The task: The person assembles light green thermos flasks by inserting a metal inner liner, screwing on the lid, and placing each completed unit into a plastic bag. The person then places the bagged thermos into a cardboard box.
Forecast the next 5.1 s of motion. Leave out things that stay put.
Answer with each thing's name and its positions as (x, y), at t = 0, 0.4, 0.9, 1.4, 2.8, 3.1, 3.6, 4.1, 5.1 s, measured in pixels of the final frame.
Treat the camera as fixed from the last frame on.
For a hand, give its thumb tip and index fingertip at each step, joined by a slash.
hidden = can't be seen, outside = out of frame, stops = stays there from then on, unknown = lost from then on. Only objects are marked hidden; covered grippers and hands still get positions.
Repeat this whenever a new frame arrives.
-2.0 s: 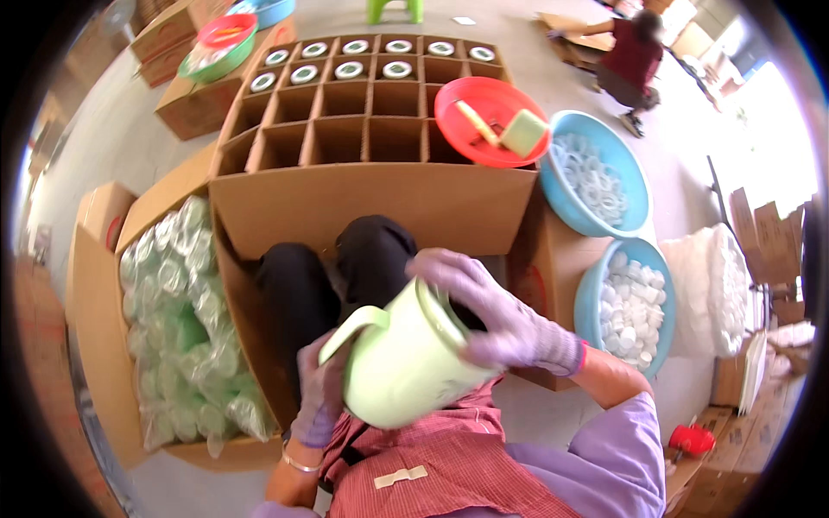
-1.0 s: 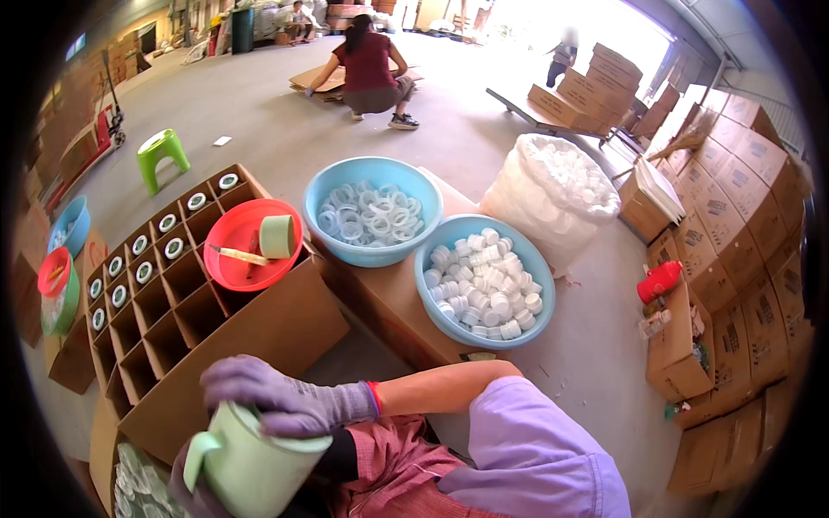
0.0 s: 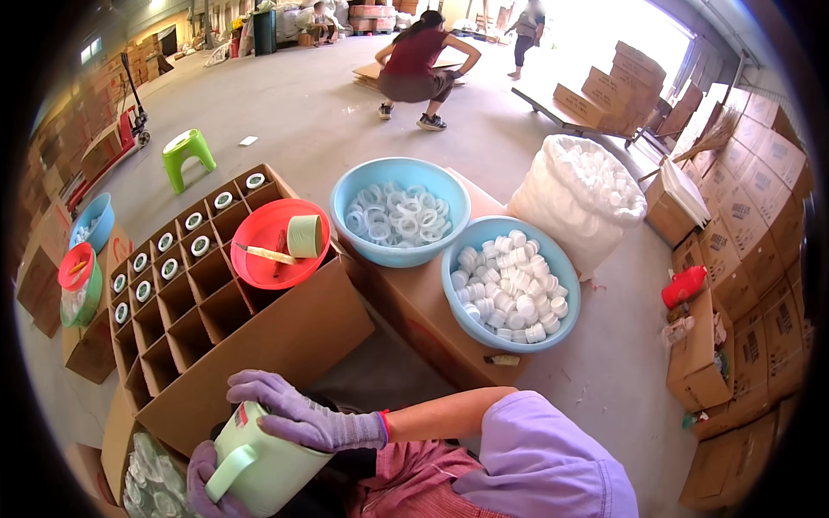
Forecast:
light green thermos flask: (266, 460) (252, 469) (245, 469) (246, 469) (243, 479) (226, 464) (275, 488) (315, 492) (223, 445)
green cup cap: (304, 236) (304, 236) (307, 238) (276, 231) stops
red two-pronged wrench: (280, 254) (280, 254) (280, 254) (285, 263) (287, 472) (238, 382) (230, 277) (290, 271) (290, 271)
left hand: (214, 469)/(203, 443) (190, 474)/(198, 463) (213, 496)/(192, 477) (210, 493)/(190, 472) (220, 467)/(217, 453) (193, 485)/(191, 472) outside/(214, 493) outside/(282, 501) (230, 459)/(239, 447)
right hand: (263, 431)/(234, 394) (246, 433)/(217, 412) (306, 245)/(295, 219) (283, 247)/(280, 244) (272, 463)/(254, 466) (235, 395)/(251, 396) (241, 290)/(242, 279) (352, 258)/(349, 247) (615, 128)/(630, 125)

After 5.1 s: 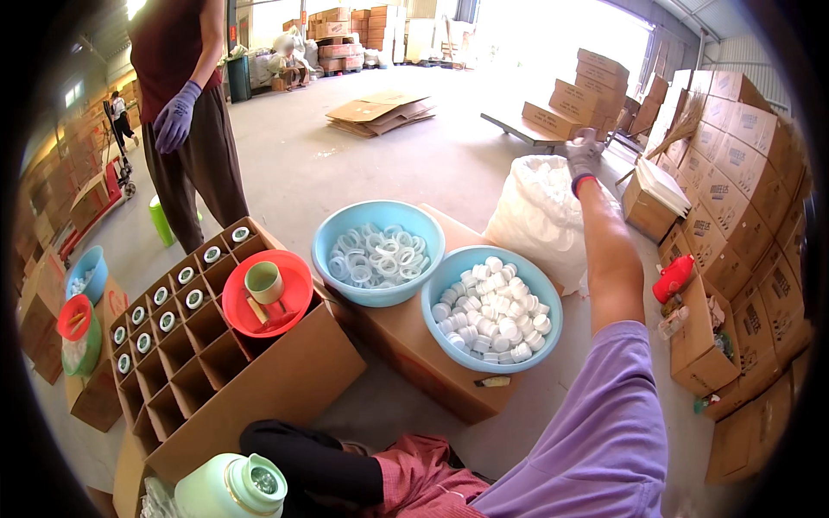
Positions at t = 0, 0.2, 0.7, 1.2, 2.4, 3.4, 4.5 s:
light green thermos flask: (227, 490) (209, 487) (216, 482) (196, 481) (197, 490) (211, 490) (194, 471)
green cup cap: (263, 281) (263, 281) (263, 281) (263, 281) (263, 281) (263, 281) (203, 428)
white stopper: (579, 142) (402, 183) (232, 434) (230, 429) hidden (243, 436) hidden
small yellow box cutter: (492, 382) (492, 382) (492, 382) (492, 382) (333, 343) (242, 201) hidden
left hand: (235, 502)/(242, 490) outside/(234, 512) outside/(243, 517) outside/(218, 512) outside/(224, 513) outside/(235, 513) (226, 515)/(224, 507)
right hand: (564, 140)/(579, 133) (391, 189)/(399, 170) (226, 447)/(227, 424) (235, 428)/(226, 417) (360, 327)/(347, 323) (247, 191)/(244, 183) (245, 466)/(217, 444)

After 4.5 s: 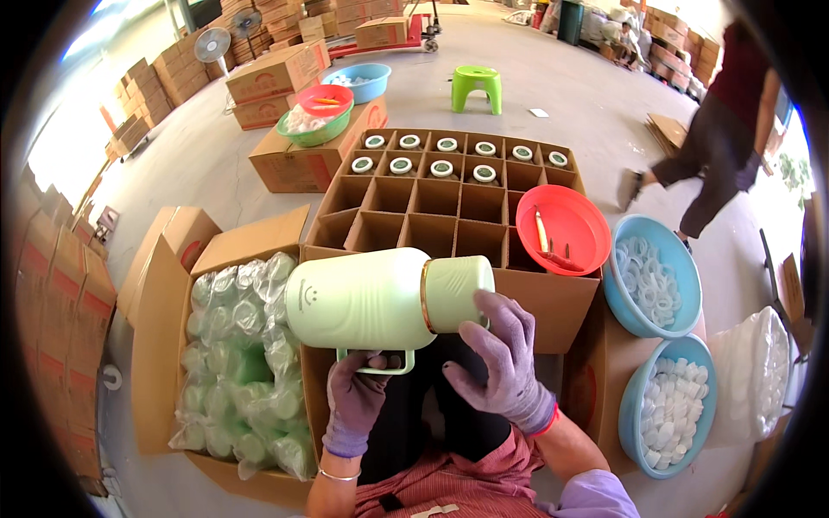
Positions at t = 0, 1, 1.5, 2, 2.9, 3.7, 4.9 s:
light green thermos flask: (369, 300) (431, 442) (430, 439) (430, 439) (430, 439) (233, 396) (239, 358)
green cup cap: (460, 294) (419, 389) (414, 383) (414, 383) (414, 383) hidden hidden
clear plastic bag: hidden (215, 360) (212, 330) (292, 286) (432, 406) (234, 405) (245, 355)
left hand: (358, 358)/(368, 353) (266, 364)/(262, 355) (199, 329)/(204, 323) (246, 261)/(218, 244) (373, 473)/(376, 452) (256, 438)/(257, 426) (238, 363)/(212, 365)
right hand: (457, 355)/(471, 322) (427, 379)/(401, 372) (410, 339)/(392, 331) (350, 273)/(351, 266) (484, 483)/(481, 473) (292, 377)/(288, 369) (286, 398)/(275, 382)

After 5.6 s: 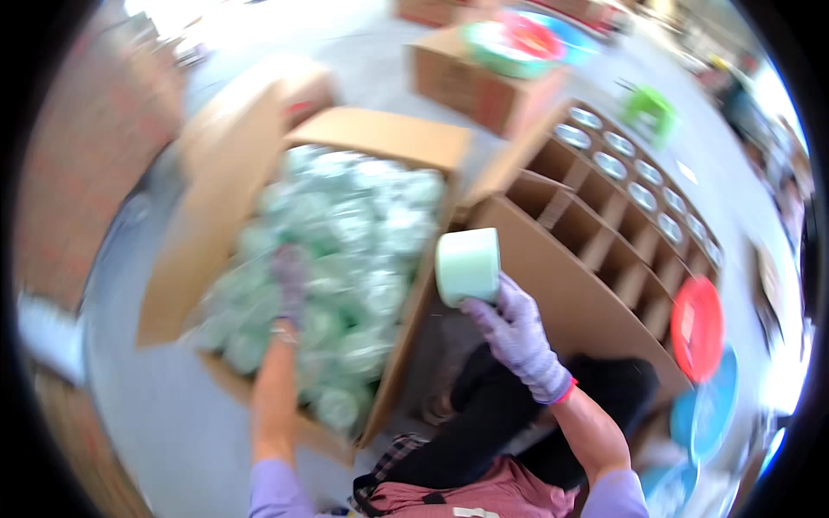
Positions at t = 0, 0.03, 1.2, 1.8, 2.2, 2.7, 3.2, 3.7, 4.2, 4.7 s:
light green thermos flask: (304, 269) (292, 276) hidden (633, 426) (622, 354) (620, 333) (626, 342) (626, 348) (618, 338) (609, 363)
green cup cap: (468, 267) (480, 271) (713, 330) stops
yellow-handled knife: hidden hidden hidden (676, 379) (633, 451) (604, 440) (587, 502) (585, 493) (611, 466) (696, 324)
left hand: (353, 266)/(333, 234) (332, 260)/(319, 239) unknown
right hand: (462, 302)/(457, 281) (480, 308)/(478, 287) (677, 296)/(678, 295) (681, 372)/(684, 349) (633, 466)/(641, 451) (609, 453)/(609, 455) (601, 469)/(584, 503) (623, 444)/(606, 466) (634, 441)/(617, 455) (686, 372)/(696, 338)

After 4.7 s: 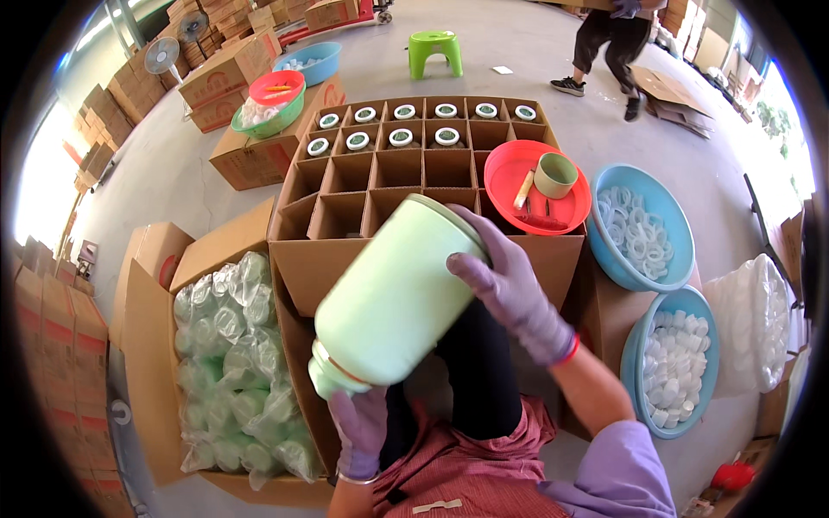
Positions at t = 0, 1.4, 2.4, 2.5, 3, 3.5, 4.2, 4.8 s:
light green thermos flask: (395, 298) (424, 411) (424, 411) (424, 411) (424, 411) (424, 411) (424, 411) (374, 458)
green screw-on base with black center: (449, 223) (387, 306) (351, 270) (351, 266) (419, 210) stops
shiny silver inner liner: (447, 137) (447, 137) (447, 137) (447, 137) (447, 137) (452, 136) (367, 292) (358, 369)
left hand: (311, 380)/(329, 342) (391, 366)/(391, 295) (325, 289)/(364, 263) (352, 298)/(367, 264) (390, 291)/(386, 258) (386, 277)/(391, 257) (310, 266)/(354, 248) (310, 453)/(321, 429)
right hand: (458, 252)/(458, 212) (419, 249)/(396, 268) (391, 297)/(361, 253) (388, 292)/(374, 239) (413, 201)/(440, 190) (450, 130)/(447, 116) (413, 403)/(377, 315) (443, 465)/(421, 416)

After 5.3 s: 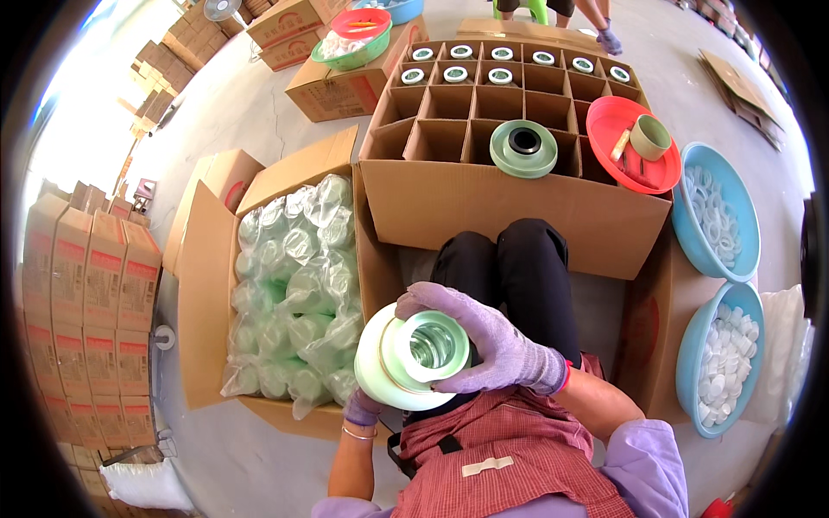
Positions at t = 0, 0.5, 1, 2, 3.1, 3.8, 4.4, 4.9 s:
light green thermos flask: (408, 356) (407, 317) (494, 347) (496, 358) (527, 408) (541, 329) (544, 310) (537, 275)
green screw-on base with black center: (523, 148) (523, 148) (514, 145) (492, 301) (578, 398) (614, 312) (618, 294) (623, 269)
shiny silver inner liner: (431, 344) (459, 339) (495, 330) hidden hidden hidden hidden hidden
left hand: (404, 377)/(392, 346) (366, 334)/(366, 285) (487, 279)/(487, 254) (491, 347)/(500, 301) (518, 360)/(533, 367) (496, 301)/(509, 291) (506, 282)/(516, 269) (521, 288)/(521, 272)
right hand: (432, 390)/(411, 291) (495, 371)/(499, 292) (530, 159)/(500, 138) (524, 232)/(510, 225) (583, 435)/(546, 366) (610, 301)/(602, 245) (623, 267)/(598, 229) (619, 235)/(584, 209)

